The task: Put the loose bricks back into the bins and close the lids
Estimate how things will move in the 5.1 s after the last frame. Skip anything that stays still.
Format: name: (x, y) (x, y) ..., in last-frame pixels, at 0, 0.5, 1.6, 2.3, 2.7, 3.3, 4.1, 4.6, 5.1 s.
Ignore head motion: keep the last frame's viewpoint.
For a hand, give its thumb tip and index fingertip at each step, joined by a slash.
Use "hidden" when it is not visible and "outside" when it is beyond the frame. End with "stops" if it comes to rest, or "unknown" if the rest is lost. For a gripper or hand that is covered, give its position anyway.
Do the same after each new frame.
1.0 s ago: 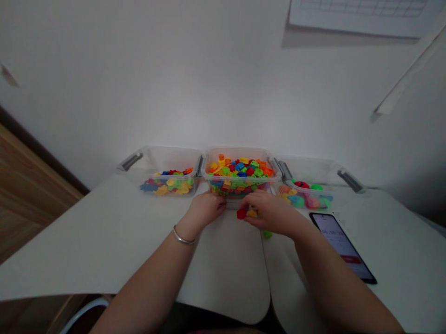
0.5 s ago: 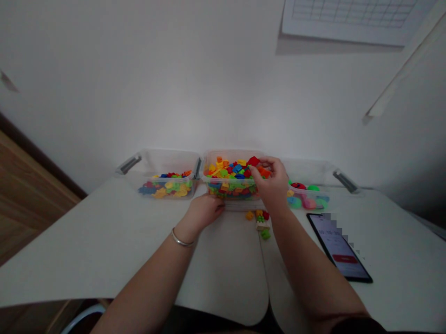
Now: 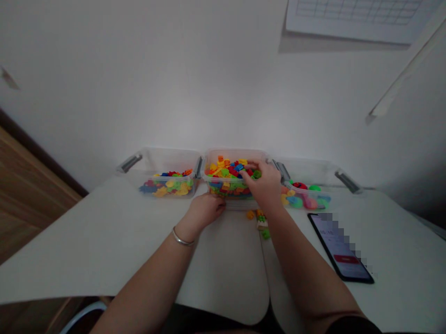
orange brick: (251, 215) (251, 215) (242, 210) hidden hidden hidden hidden hidden hidden
red brick: (267, 216) (267, 216) (267, 216) (267, 216) (267, 216) (267, 216) (265, 218) (278, 172) (247, 162)
right hand: (243, 170)/(247, 163) (247, 213)/(241, 206) (245, 208)/(239, 208) (231, 171)/(229, 163) (247, 175)/(245, 164) (273, 211)/(271, 208) (271, 211)/(266, 210) (274, 176)/(272, 169) (247, 165)/(248, 161)

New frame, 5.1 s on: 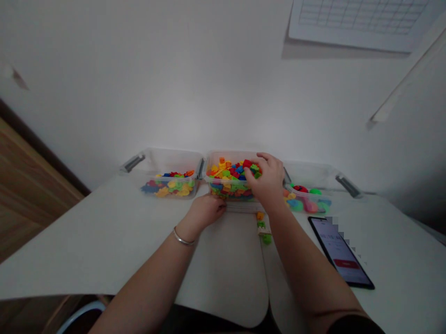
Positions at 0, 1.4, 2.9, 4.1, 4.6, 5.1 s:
yellow brick: (260, 216) (265, 218) (276, 166) hidden hidden hidden
small green brick: (261, 224) (261, 224) (261, 224) (248, 224) (244, 223) (260, 166)
right hand: (248, 168)/(249, 164) (268, 215)/(261, 217) (276, 172)/(276, 166) (254, 223)/(245, 219) (246, 219)/(242, 221) (258, 169)/(258, 162)

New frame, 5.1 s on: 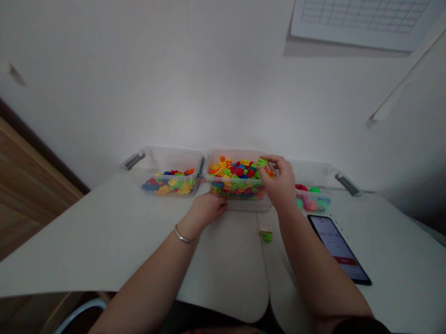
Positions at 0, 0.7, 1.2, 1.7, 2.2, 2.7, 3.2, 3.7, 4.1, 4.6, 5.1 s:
white brick: (265, 229) (265, 229) (265, 229) (265, 213) (266, 194) (267, 174) (258, 157) (254, 164) stops
rounded green brick: (267, 238) (267, 238) (267, 238) (267, 238) (267, 238) (267, 238) (267, 238) (267, 238) (267, 238) (265, 229) (262, 219)
right hand: (261, 167)/(260, 159) (261, 177)/(260, 169) (262, 222)/(269, 215) (257, 224)/(268, 217) (258, 219)/(263, 213) (263, 180)/(268, 163) (255, 161)/(265, 143) (271, 165)/(274, 150) (268, 234)/(262, 226) (271, 237)/(263, 230) (263, 225)/(258, 220)

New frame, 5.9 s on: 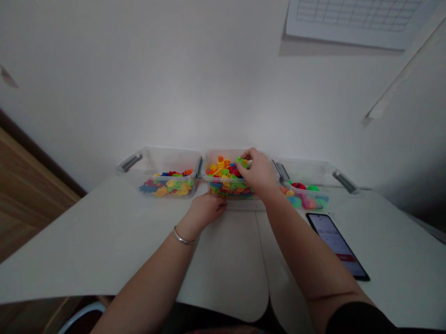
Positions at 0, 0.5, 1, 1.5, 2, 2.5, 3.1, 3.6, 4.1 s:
white brick: hidden hidden (245, 158) (187, 209) stops
clear bin full of bricks: (238, 176) (238, 176) (238, 176) (238, 176) (238, 176) (242, 176) (249, 200) (238, 229) (241, 241)
left hand: (223, 207)/(224, 209) (229, 200)/(229, 202) (217, 185)/(219, 173) (215, 184)/(216, 173) (215, 184)/(213, 172) (212, 181)/(213, 175) (211, 210)/(208, 191) (195, 251)/(190, 229) (203, 240)/(207, 219)
right hand: (239, 164)/(241, 160) (237, 158)/(236, 159) (227, 179)/(234, 172) (226, 172)/(232, 166) (270, 185)/(263, 180) (274, 188)/(273, 190) (292, 219)/(293, 223) (286, 255)/(286, 259) (284, 263)/(279, 250)

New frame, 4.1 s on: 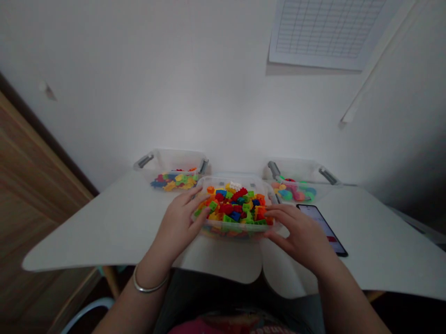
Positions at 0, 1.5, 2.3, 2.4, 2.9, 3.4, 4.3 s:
clear bin full of bricks: (235, 208) (201, 201) (179, 201) (179, 201) (180, 202) (179, 200) (199, 202)
white lid with gray handle: hidden (234, 180) (234, 180) (234, 180) (235, 183) (233, 179) (232, 153)
left hand: (208, 208)/(210, 196) (236, 223)/(233, 213) (209, 223)/(208, 215) (209, 222)/(208, 215) (210, 222)/(208, 214) (209, 222)/(208, 214) (235, 223)/(231, 218)
right hand: (266, 224)/(264, 217) (248, 181)/(244, 174) (256, 199)/(254, 200) (257, 198)/(255, 200) (255, 197)/(255, 199) (258, 190)/(256, 192) (280, 178)/(280, 181)

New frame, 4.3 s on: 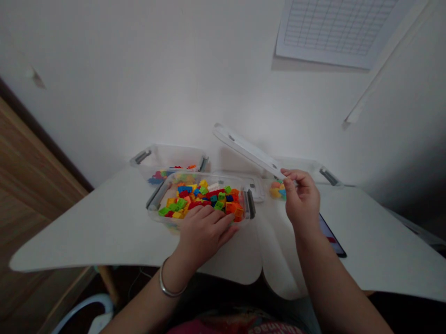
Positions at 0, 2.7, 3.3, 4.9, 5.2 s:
clear bin full of bricks: (200, 201) (222, 223) (247, 224) (243, 221) (240, 219)
white lid with gray handle: (249, 151) (224, 197) (257, 193) (251, 190) hidden
left hand: (238, 224)/(233, 218) (184, 195)/(192, 179) (215, 194)/(213, 184) (220, 194)/(217, 178) (247, 213)/(249, 198)
right hand: (285, 179)/(285, 182) (264, 197)/(262, 192) (283, 195)/(277, 193) unknown

